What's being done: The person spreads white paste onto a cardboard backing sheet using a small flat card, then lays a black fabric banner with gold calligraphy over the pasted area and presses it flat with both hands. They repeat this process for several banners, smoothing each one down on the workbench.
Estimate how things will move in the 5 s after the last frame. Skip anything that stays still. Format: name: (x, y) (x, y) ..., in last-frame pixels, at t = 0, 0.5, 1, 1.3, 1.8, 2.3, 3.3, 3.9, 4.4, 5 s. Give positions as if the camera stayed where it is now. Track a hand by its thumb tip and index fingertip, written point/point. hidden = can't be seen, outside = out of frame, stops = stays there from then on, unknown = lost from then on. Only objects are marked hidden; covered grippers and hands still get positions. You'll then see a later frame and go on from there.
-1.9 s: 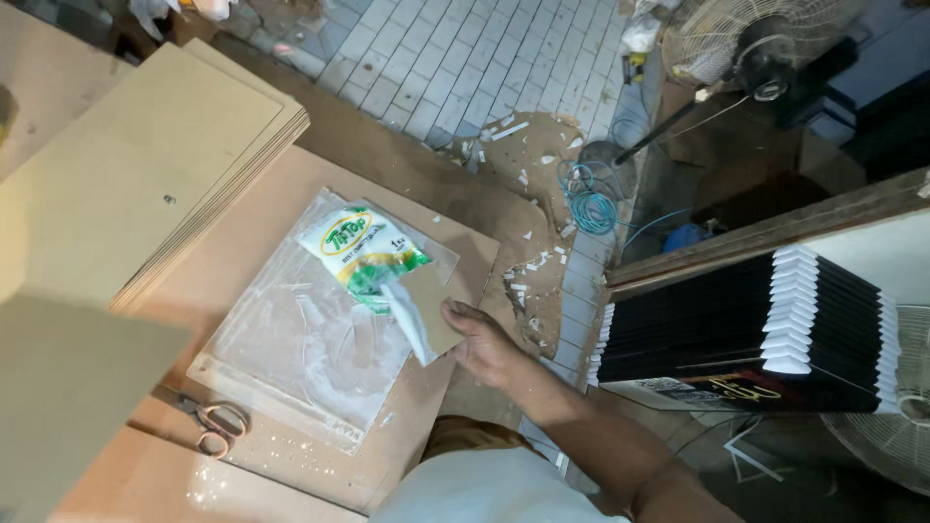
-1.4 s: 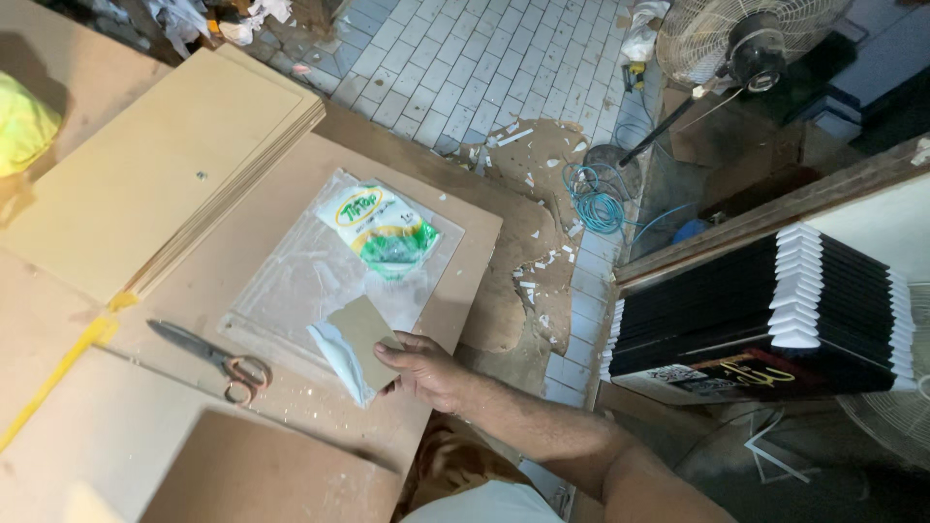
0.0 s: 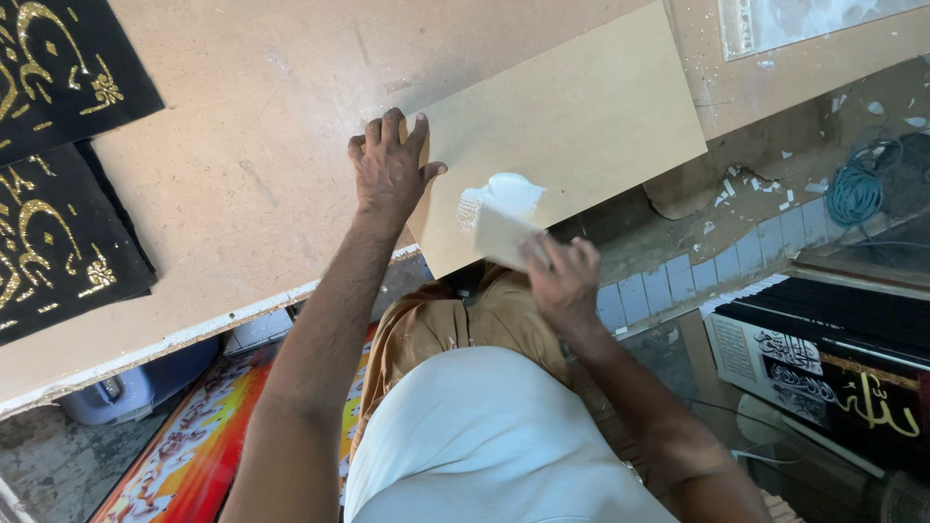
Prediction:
small flat spreader card: (506, 237) (475, 268) (568, 250) (604, 198) (542, 207) (516, 206) (647, 218) (673, 94) (625, 169) (443, 221)
tan cardboard backing sheet: (552, 138) (549, 143) (525, 151) (461, 116) (464, 100) (453, 91) (521, 136) (517, 131) (510, 140) (506, 146)
left hand: (443, 173)/(420, 119) (443, 173)/(419, 118) (427, 231)/(409, 242) (420, 222)/(418, 242) (419, 189)/(398, 129) (418, 192)/(397, 131) (493, 236)/(476, 202) (374, 203)/(356, 169) (380, 210)/(353, 138) (383, 217)/(346, 143)
right hand: (532, 263)/(520, 245) (495, 289)/(489, 278) (588, 267)/(576, 246) (618, 229)/(610, 207) (557, 243)/(549, 223) (537, 241)/(534, 228) (664, 235)/(655, 226) (692, 122)/(691, 102) (638, 208)/(635, 193) (457, 266)/(450, 242)

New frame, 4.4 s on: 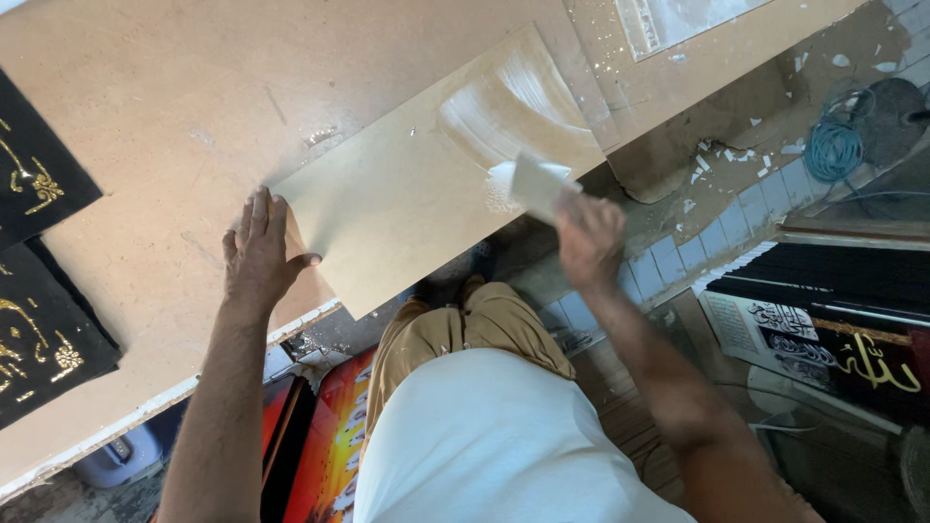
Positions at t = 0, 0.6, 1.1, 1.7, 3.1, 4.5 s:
small flat spreader card: (541, 189) (376, 264) (559, 86) (386, 162) (431, 270) (579, 269)
tan cardboard backing sheet: (436, 171) (440, 175) (431, 177) (437, 174) (399, 157) (446, 185)
left hand: (319, 260)/(280, 197) (323, 267)/(275, 202) (308, 250)/(279, 202) (300, 245)/(278, 203) (354, 255)/(336, 207) (421, 289)/(417, 249)
right hand: (560, 224)/(553, 210) (388, 309)/(375, 288) (551, 114)/(551, 110) (385, 209)/(384, 199) (445, 304)/(431, 289) (587, 291)/(582, 280)

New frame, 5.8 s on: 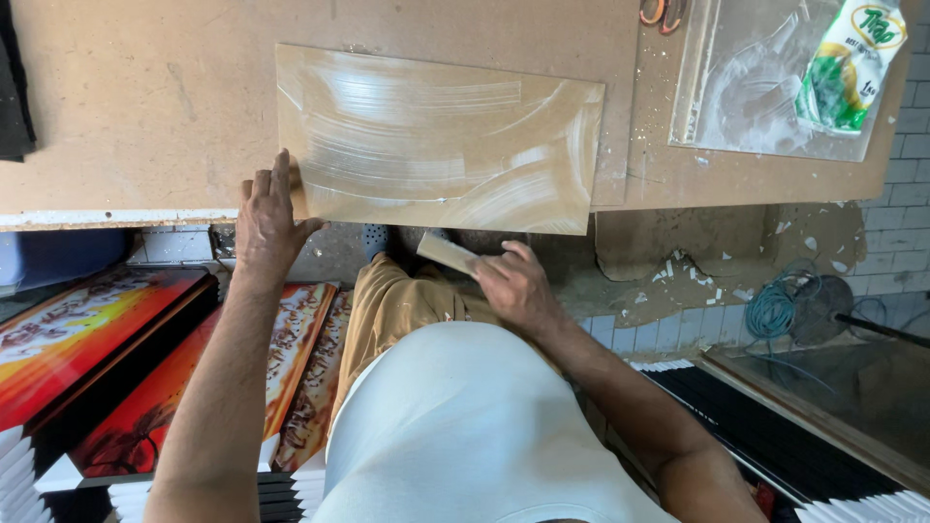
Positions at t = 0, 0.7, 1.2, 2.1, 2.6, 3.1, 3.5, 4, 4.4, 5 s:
small flat spreader card: (449, 253) (382, 248) (589, 176) (657, 145) stops
tan cardboard backing sheet: (440, 141) (441, 139) (441, 141) (400, 136) stops
black fabric banner with gold calligraphy: outside outside outside outside outside outside outside (14, 77) (307, 260) (405, 294)
left hand: (324, 229)/(278, 152) (326, 229)/(275, 151) (331, 228)/(279, 159) (91, 163)/(46, 149) outside outside (163, 161)/(127, 141) (228, 232)/(208, 157) (214, 152)/(215, 140) (227, 309)/(238, 289)
right hand: (494, 254)/(488, 243) (420, 252)/(412, 239) (589, 194)/(590, 185) (663, 191)/(634, 207) (582, 271)/(564, 269) (527, 305)/(514, 299) (253, 111)/(317, 109) (285, 164)/(285, 149) (497, 288)/(498, 277) (569, 281)/(570, 271)

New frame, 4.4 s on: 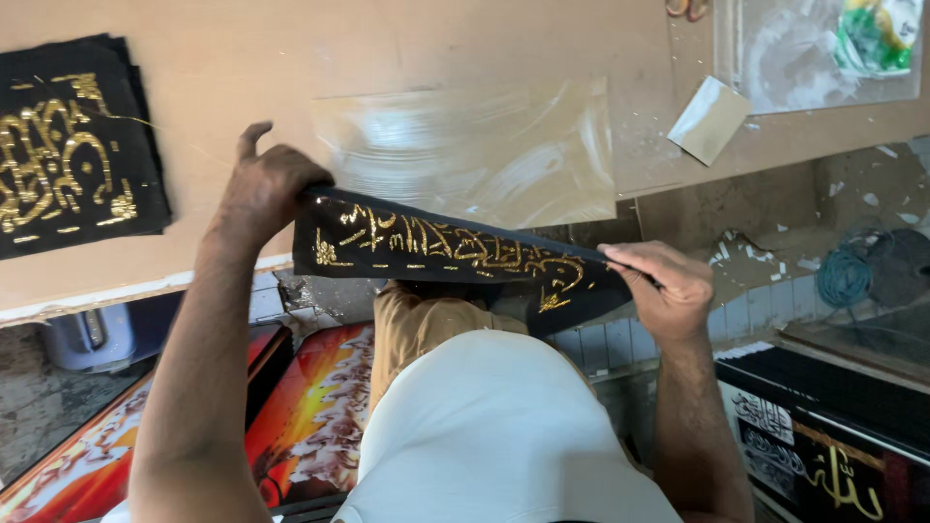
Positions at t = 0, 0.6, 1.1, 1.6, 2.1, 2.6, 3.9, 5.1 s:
black fabric banner with gold calligraphy: (458, 250) (522, 280) (472, 171) (466, 150) (464, 128) stops
left hand: (327, 193)/(327, 182) (351, 330)/(358, 311) (308, 149)/(306, 153) (316, 114)/(310, 117) (294, 102)/(289, 102) (286, 97)/(283, 111) (292, 99)/(291, 110) (311, 145)/(302, 151)
right hand: (608, 261)/(610, 248) (659, 255)/(658, 245) (616, 113)/(618, 113) (604, 81)/(609, 81) (618, 74)/(623, 74) (618, 74)/(623, 84) (610, 79)/(619, 86) (610, 145)/(611, 147)

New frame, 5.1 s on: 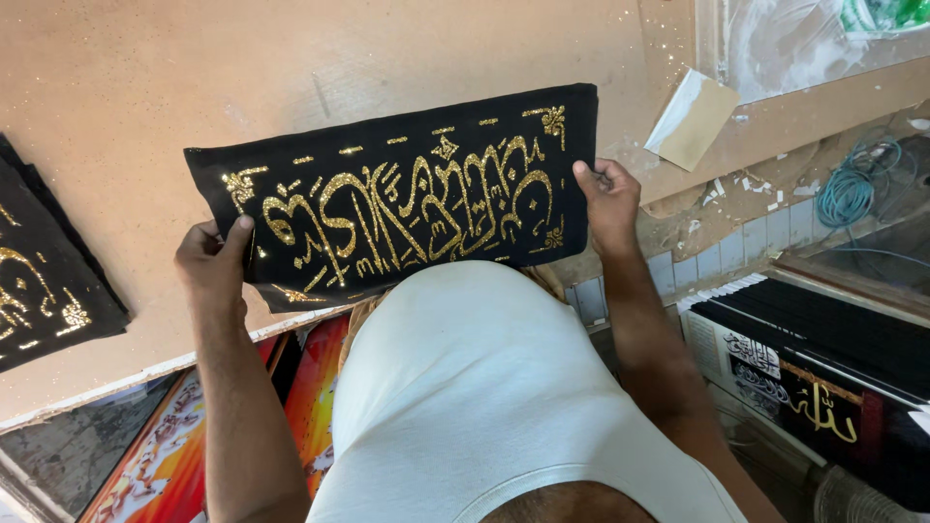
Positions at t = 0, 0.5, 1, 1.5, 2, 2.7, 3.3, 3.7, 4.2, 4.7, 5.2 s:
black fabric banner with gold calligraphy: (407, 200) (389, 148) (410, 142) (446, 109) (431, 115) (385, 156) (385, 154) (384, 158) (399, 161) stops
left hand: (245, 217)/(238, 222) (153, 163)/(168, 169) (142, 162)/(156, 161) (183, 208)/(172, 202) (106, 141)/(160, 133) (149, 184)/(140, 183) (146, 195)/(147, 195) (154, 192)/(158, 189) (300, 183)/(253, 156) (334, 207)/(265, 163) (317, 164)/(243, 121)
right hand: (577, 162)/(579, 161) (650, 81)/(624, 68) (664, 86)/(649, 63) (700, 90)/(691, 50) (684, 84)/(668, 44) (642, 106)/(658, 106) (661, 88)/(651, 88) (637, 91)/(609, 79) (528, 141)/(548, 110) (497, 178)/(537, 118) (492, 130)/(540, 61)

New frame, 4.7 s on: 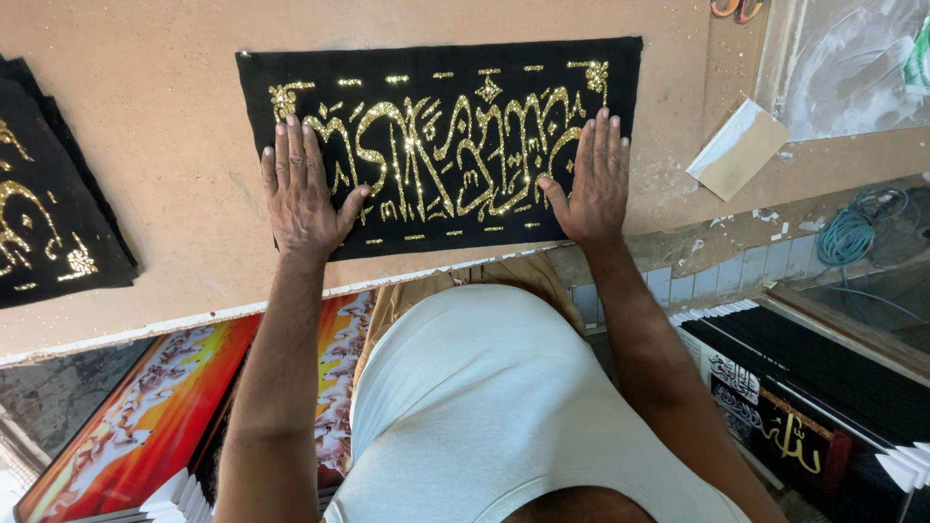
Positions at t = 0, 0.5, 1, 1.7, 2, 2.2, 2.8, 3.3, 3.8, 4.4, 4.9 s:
black fabric banner with gold calligraphy: (443, 150) (444, 148) (443, 146) (441, 147) (435, 149) (438, 146) (439, 213) (440, 210) (416, 208) (53, 134) outside
left hand: (370, 183)/(304, 125) (358, 135)/(287, 77) (357, 127)/(277, 67) (373, 136)/(304, 84) (426, 175)/(384, 114) (349, 180)/(284, 133) (356, 256)/(287, 225) (393, 316)/(346, 323) (418, 283)/(409, 273) (101, 217)/(98, 209) outside
right hand: (541, 177)/(593, 122) (545, 127)/(608, 63) (543, 111)/(608, 46) (534, 123)/(601, 56) (458, 203)/(486, 124) (534, 187)/(586, 122) (531, 246)/(571, 178) (529, 264)/(538, 219) (524, 275)/(527, 224) (382, 167)/(402, 112) (347, 197)/(402, 110)

